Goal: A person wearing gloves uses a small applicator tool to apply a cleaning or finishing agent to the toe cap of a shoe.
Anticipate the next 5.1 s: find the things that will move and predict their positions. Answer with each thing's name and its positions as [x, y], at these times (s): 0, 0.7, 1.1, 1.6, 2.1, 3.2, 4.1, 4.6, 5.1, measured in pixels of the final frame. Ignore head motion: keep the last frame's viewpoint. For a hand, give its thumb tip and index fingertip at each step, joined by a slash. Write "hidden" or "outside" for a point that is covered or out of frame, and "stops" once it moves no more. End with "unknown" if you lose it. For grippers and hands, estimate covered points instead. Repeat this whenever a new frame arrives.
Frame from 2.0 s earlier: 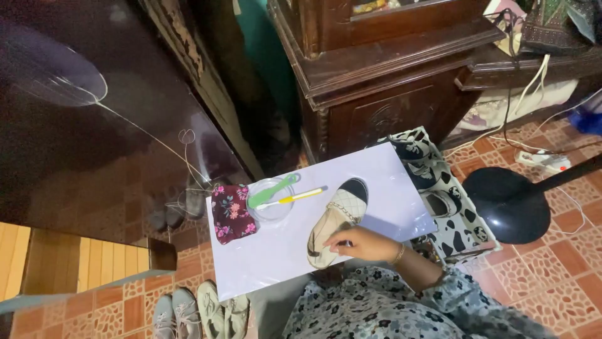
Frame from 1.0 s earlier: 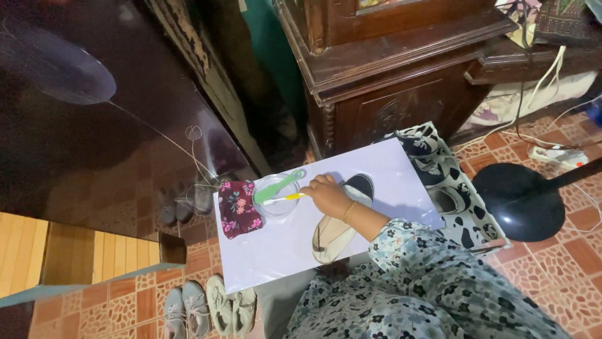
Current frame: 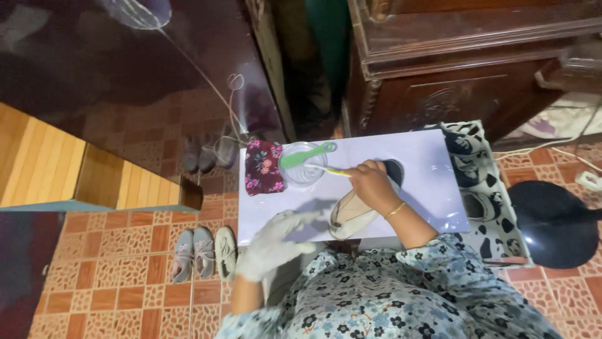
yellow and white toothbrush: [339, 172] [341, 180] [340, 180] [339, 182] [341, 183] [341, 183] [340, 177] [336, 179] [339, 188]
left hand: [320, 253]/[320, 213] [343, 228]/[335, 197] [341, 224]/[335, 197] [341, 224]/[335, 197] [340, 224]/[335, 199] stops
right hand: [352, 178]/[345, 176] [350, 185]/[345, 177] [353, 191]/[339, 179] [353, 190]/[340, 179] [353, 189]/[341, 177] [353, 188]/[339, 173] [355, 187]/[345, 168] [353, 191]/[344, 183] [353, 195]/[345, 186]

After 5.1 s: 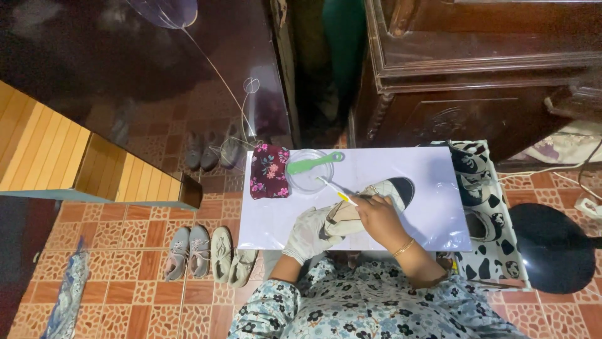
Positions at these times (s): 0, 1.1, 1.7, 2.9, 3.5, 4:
left hand: [342, 238]/[337, 212] [339, 239]/[336, 213] [340, 239]/[337, 210] [339, 238]/[335, 222] stops

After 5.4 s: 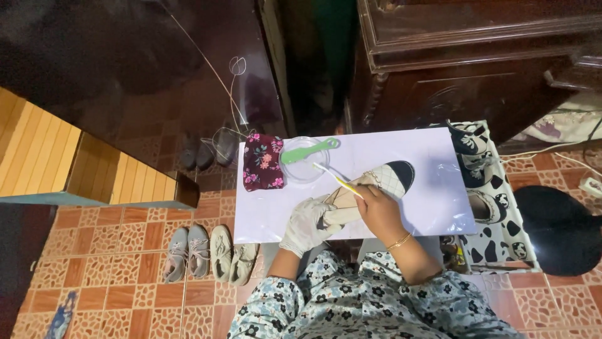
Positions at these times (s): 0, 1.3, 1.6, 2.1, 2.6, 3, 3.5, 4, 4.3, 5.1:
yellow and white toothbrush: [344, 184] [398, 205] [412, 191] [405, 199] [414, 197] [413, 182] [403, 185] [411, 199] [415, 201] [400, 212]
right hand: [355, 198]/[353, 193] [412, 223]/[405, 211] [423, 218]/[421, 202] [414, 220]/[409, 204] [420, 218]/[416, 204] [425, 200]/[417, 189] [420, 196]/[410, 188] [417, 222]/[413, 207] [419, 225]/[415, 211] [406, 234]/[404, 222]

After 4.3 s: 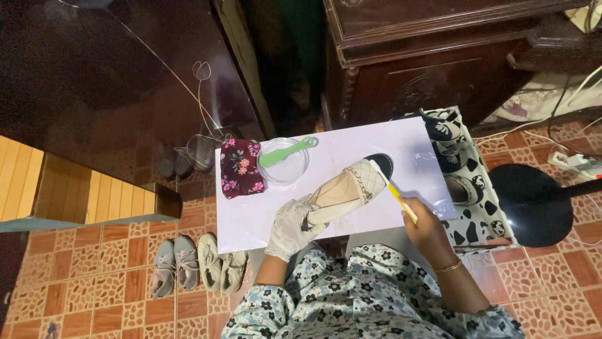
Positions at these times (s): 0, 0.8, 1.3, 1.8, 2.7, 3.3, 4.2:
yellow and white toothbrush: [394, 191] [381, 204] [384, 203] [388, 200] [387, 198] [385, 193] [381, 195]
right hand: [400, 215]/[395, 201] [388, 225]/[385, 213] [391, 225]/[389, 212] [391, 218]/[388, 207] [394, 219]/[389, 199] [392, 207]/[386, 190] [382, 208]/[377, 186]

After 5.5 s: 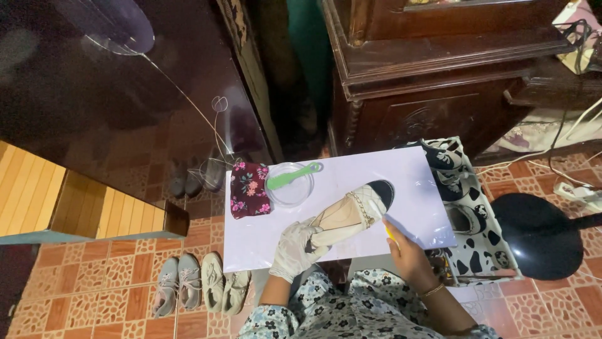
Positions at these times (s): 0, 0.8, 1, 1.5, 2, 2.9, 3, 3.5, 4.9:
yellow and white toothbrush: [388, 230] [387, 230] [395, 226] [384, 234] [383, 238] [395, 235] [400, 233] [398, 244] [392, 241]
right hand: [390, 241]/[386, 219] [388, 243]/[383, 221] [393, 238]/[389, 214] [387, 247]/[383, 223] [388, 249]/[381, 227] [395, 247]/[391, 224] stops

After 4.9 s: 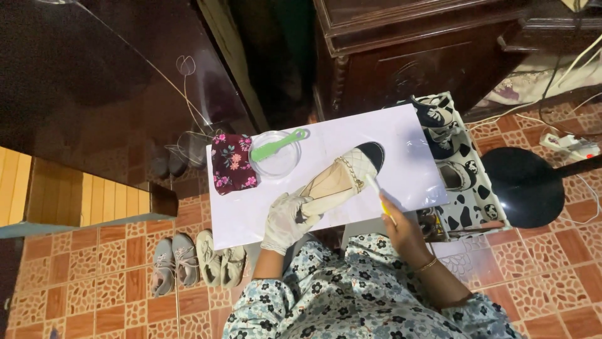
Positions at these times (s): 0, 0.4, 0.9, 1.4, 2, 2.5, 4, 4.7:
yellow and white toothbrush: [384, 204] [378, 191] [378, 164] [372, 166] [369, 143] [373, 143] [370, 176] [379, 182]
right hand: [387, 213]/[384, 190] [383, 200]/[375, 180] [384, 178]/[371, 162] [381, 169]/[367, 158] [381, 136]/[364, 139] [379, 141]/[365, 142] [381, 190]/[372, 174] [383, 193]/[375, 176]

